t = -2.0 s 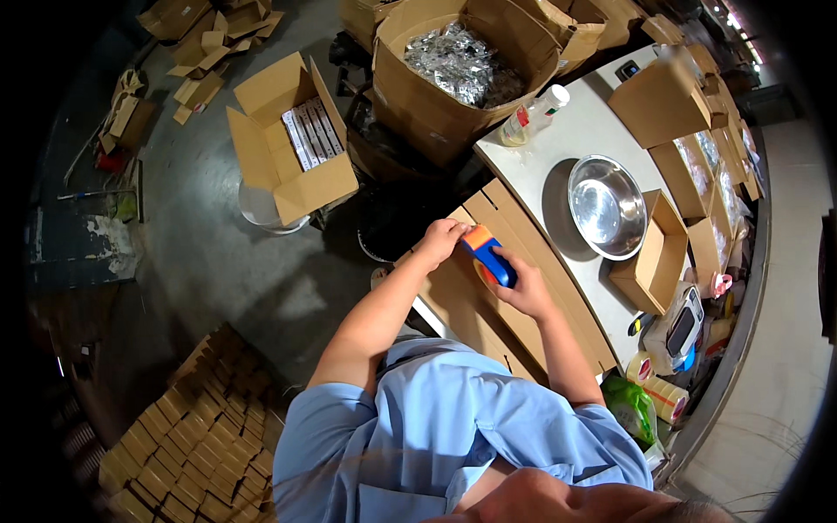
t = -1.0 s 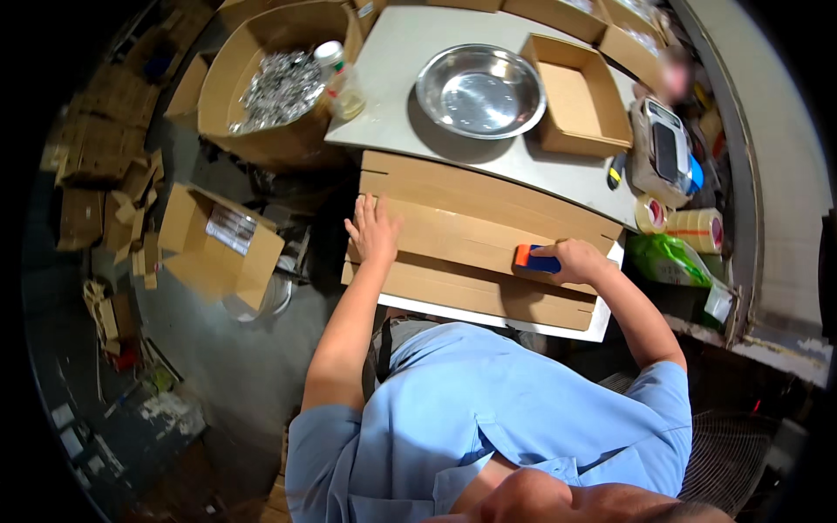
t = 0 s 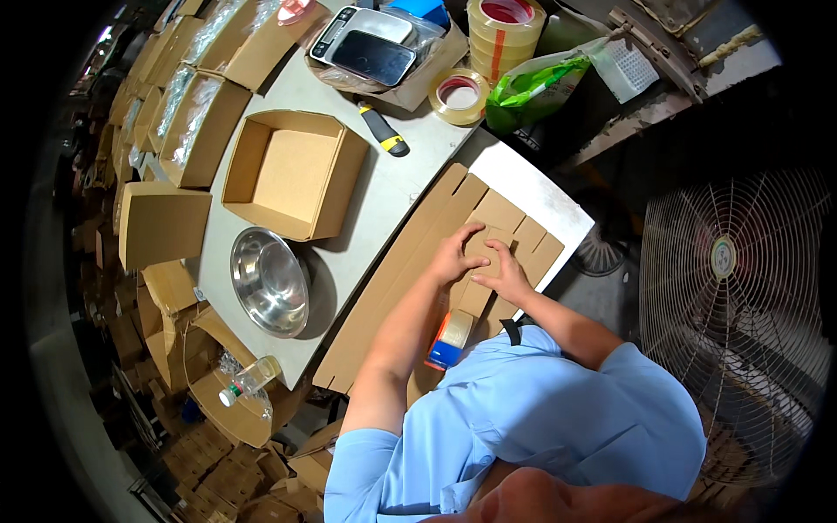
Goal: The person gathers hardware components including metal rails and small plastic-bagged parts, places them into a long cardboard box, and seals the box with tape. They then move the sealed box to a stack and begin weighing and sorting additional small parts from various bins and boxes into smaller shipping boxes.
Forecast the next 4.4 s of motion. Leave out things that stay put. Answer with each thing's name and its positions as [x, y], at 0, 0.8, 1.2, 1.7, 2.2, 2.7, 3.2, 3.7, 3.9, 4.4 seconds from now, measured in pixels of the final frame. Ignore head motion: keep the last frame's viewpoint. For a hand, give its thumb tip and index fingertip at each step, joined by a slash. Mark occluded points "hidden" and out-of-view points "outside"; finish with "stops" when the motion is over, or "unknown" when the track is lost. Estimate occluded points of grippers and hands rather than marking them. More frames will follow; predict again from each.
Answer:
blue and orange tape dispenser: [449, 340] [449, 340] [441, 356] [505, 219] [498, 218] [524, 226] stops
long narrow cardboard box: [468, 301] [468, 307] [457, 318] [457, 327] [453, 329] [432, 351] [432, 355] [492, 512] outside outside
left hand: [489, 263]/[481, 227] [483, 260]/[472, 250] [476, 256]/[472, 260] [476, 258]/[473, 260] [515, 282]/[486, 265] [418, 383]/[391, 382] [399, 432]/[401, 424] outside outside unknown
right hand: [476, 279]/[488, 242] [489, 279]/[501, 257] [455, 357]/[460, 337] [507, 220]/[519, 197] [502, 224]/[520, 212] [494, 257]/[491, 233] [462, 236]/[458, 232] [428, 424]/[428, 418] outside outside

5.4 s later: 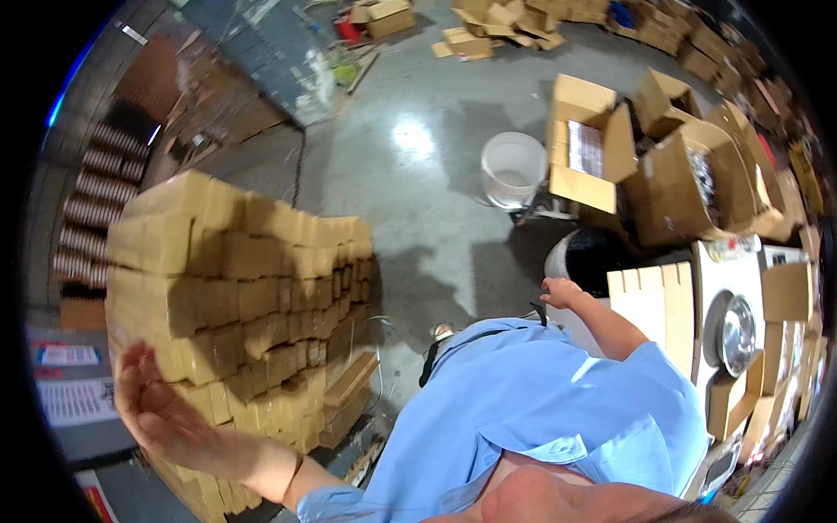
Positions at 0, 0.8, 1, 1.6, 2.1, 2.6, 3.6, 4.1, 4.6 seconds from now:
left hand: [138, 433]/[125, 381] [575, 234]/[591, 205] [484, 210]/[496, 183] [434, 125]/[450, 107] [388, 111]/[386, 109] [397, 69]/[395, 69] [525, 34]/[524, 37] [574, 27]/[574, 29] [651, 57]/[651, 60]
right hand: [539, 300]/[543, 289] [569, 307]/[570, 301] [549, 265]/[552, 260] [512, 205]/[516, 211] [481, 111]/[485, 117] [489, 138]/[491, 144] [578, 69]/[579, 74] [617, 88]/[615, 93] [671, 97]/[670, 102]

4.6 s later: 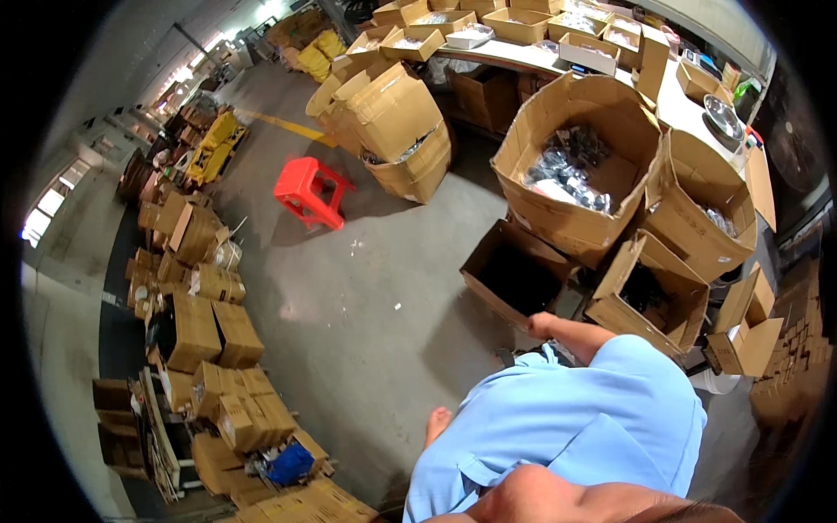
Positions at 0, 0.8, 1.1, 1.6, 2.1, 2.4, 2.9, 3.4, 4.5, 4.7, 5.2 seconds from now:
small white-sided cardboard tray: [588, 54] [588, 54] [588, 54] [588, 54] [588, 54] [588, 54] [605, 81] [598, 61] [729, 94] [726, 90] [715, 87]
bunch of bagged hardware parts: hidden hidden [600, 54] [600, 54] [600, 54] [600, 54] [604, 83] [601, 60] [729, 106] [716, 98] [713, 96]
left hand: [445, 411]/[444, 408] [329, 277]/[330, 278] [367, 217]/[367, 219] [399, 175]/[399, 178] [447, 111]/[448, 113] [498, 43]/[503, 42] outside outside [548, 23]/[547, 20] [549, 23]/[548, 19] [555, 22]/[557, 19]
right hand: [530, 336]/[531, 333] [307, 32]/[297, 34] outside outside outside outside/[589, 0] [636, 79]/[635, 86] [622, 59]/[626, 66] [736, 117]/[753, 126] [728, 112]/[748, 118] [714, 123]/[722, 100]

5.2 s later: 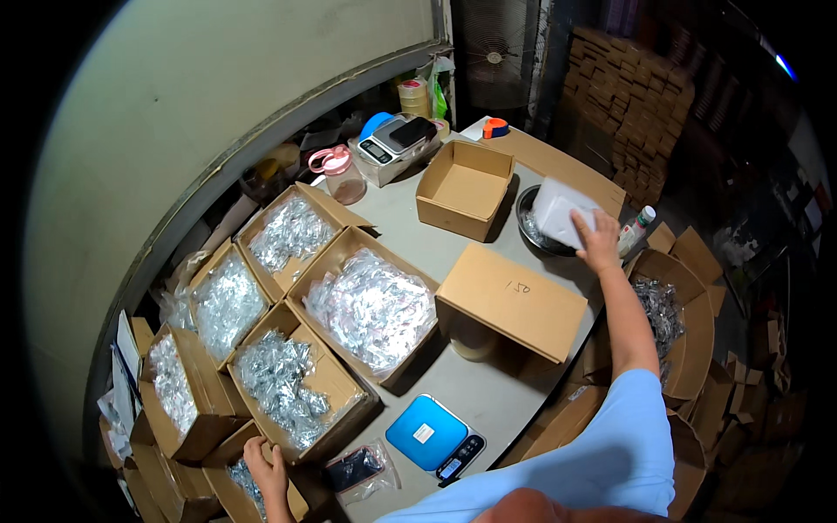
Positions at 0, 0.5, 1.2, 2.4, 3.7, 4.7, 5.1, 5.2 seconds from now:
small white-sided cardboard tray: [566, 213] [591, 166] [435, 435] [385, 445] stops
small clear bag of screws: hidden hidden hidden [400, 310] [415, 452] stops
small clear bags of silver and white fittings: hidden hidden hidden hidden hidden [256, 310] [202, 324] [183, 347]
left hand: [276, 452]/[265, 443] [280, 482]/[267, 475] [292, 494]/[283, 488] [300, 444]/[284, 435] [301, 445]/[288, 438] [309, 446]/[297, 439] [304, 442]/[293, 435] [301, 441]/[288, 433]
right hand: [580, 253]/[573, 212] [655, 205]/[658, 191] [469, 375]/[468, 357] [385, 311]/[389, 303] [378, 432]/[381, 428] [253, 298]/[256, 290] [190, 314]/[194, 313] [178, 342]/[179, 334]

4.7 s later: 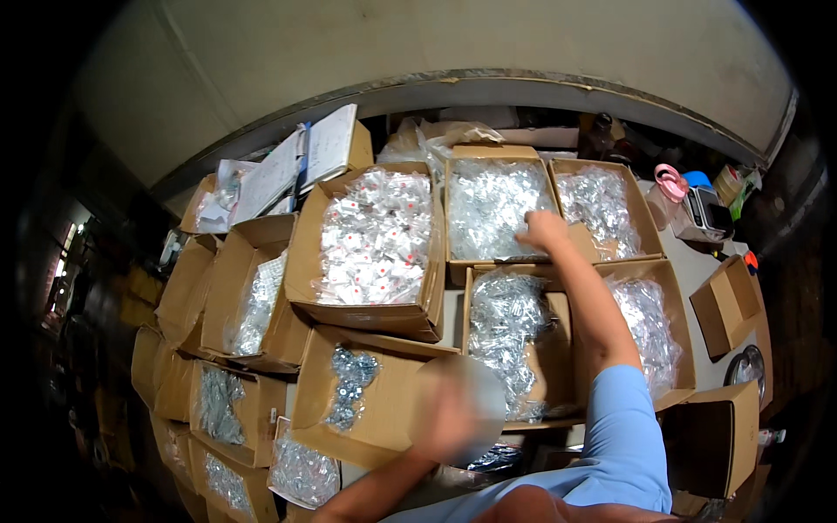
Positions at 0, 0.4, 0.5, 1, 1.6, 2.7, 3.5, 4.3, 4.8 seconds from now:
small white-sided cardboard tray: [556, 458] [556, 458] [556, 458] [556, 458] [590, 473] [576, 493] stops
small clear bags of silver and white fittings: [523, 235] [494, 207] [441, 203] [459, 254] [588, 476] hidden hidden hidden hidden
small bag of round metal fittings: hidden hidden hidden [353, 356] [560, 495] hidden hidden hidden hidden
handful of bagged screws, dowels and fittings: hidden hidden hidden hidden hidden [231, 476] [194, 451] hidden hidden
handful of bagged metal and white parts: hidden hidden hidden hidden hidden [273, 425] [221, 396] [257, 329] [280, 293]
left hand: [481, 410]/[474, 394] [486, 406]/[478, 389] [485, 403]/[476, 384] [381, 367]/[384, 355] [557, 496]/[558, 474] [228, 469]/[227, 471] [203, 450]/[202, 442] [180, 352]/[180, 343] [223, 357]/[224, 356]
right hand: [535, 225]/[539, 219] [489, 183]/[496, 188] [443, 194]/[448, 187] [477, 265]/[481, 262] [615, 459]/[618, 451] [262, 425]/[261, 422] [202, 375]/[211, 381] [305, 281]/[308, 275] [281, 291]/[287, 286]

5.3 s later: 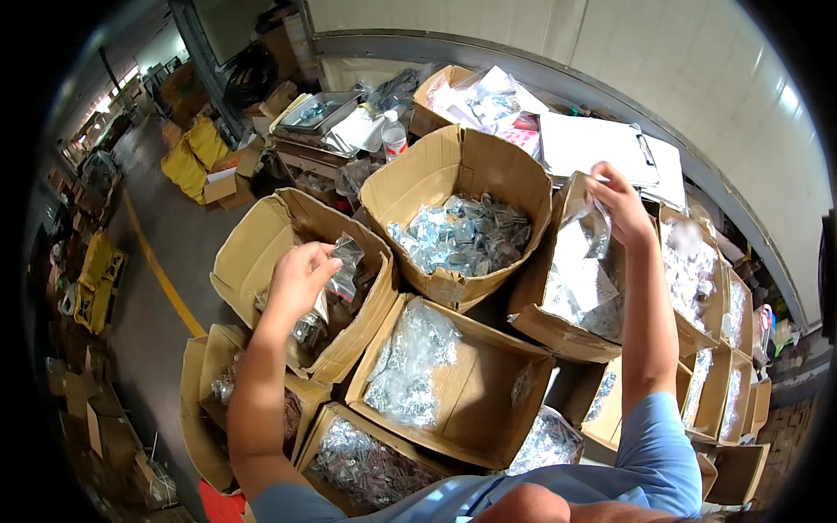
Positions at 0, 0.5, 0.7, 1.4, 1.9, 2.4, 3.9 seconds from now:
small white-sided cardboard tray: [690, 484] [690, 484] [690, 484] [690, 484] [683, 478] [680, 476] [681, 467]
handful of bagged screws, dowels and fittings: [340, 268] [353, 290] [352, 289] [428, 340] [688, 480] hidden hidden
handful of bagged metal and white parts: [591, 222] [494, 220] [461, 220] [705, 482] [680, 478] [680, 478] [692, 485]
left hand: [341, 269]/[327, 274] [344, 286]/[338, 280] [343, 285]/[337, 277] [416, 341]/[413, 315] [696, 472]/[694, 469] [659, 468]/[660, 455] [610, 499]/[615, 489]
right hand: [583, 183]/[585, 185] [463, 266]/[468, 253] [467, 223]/[479, 213] [719, 484]/[709, 482] [701, 484]/[708, 480] [695, 507]/[694, 505] [698, 495]/[692, 487]

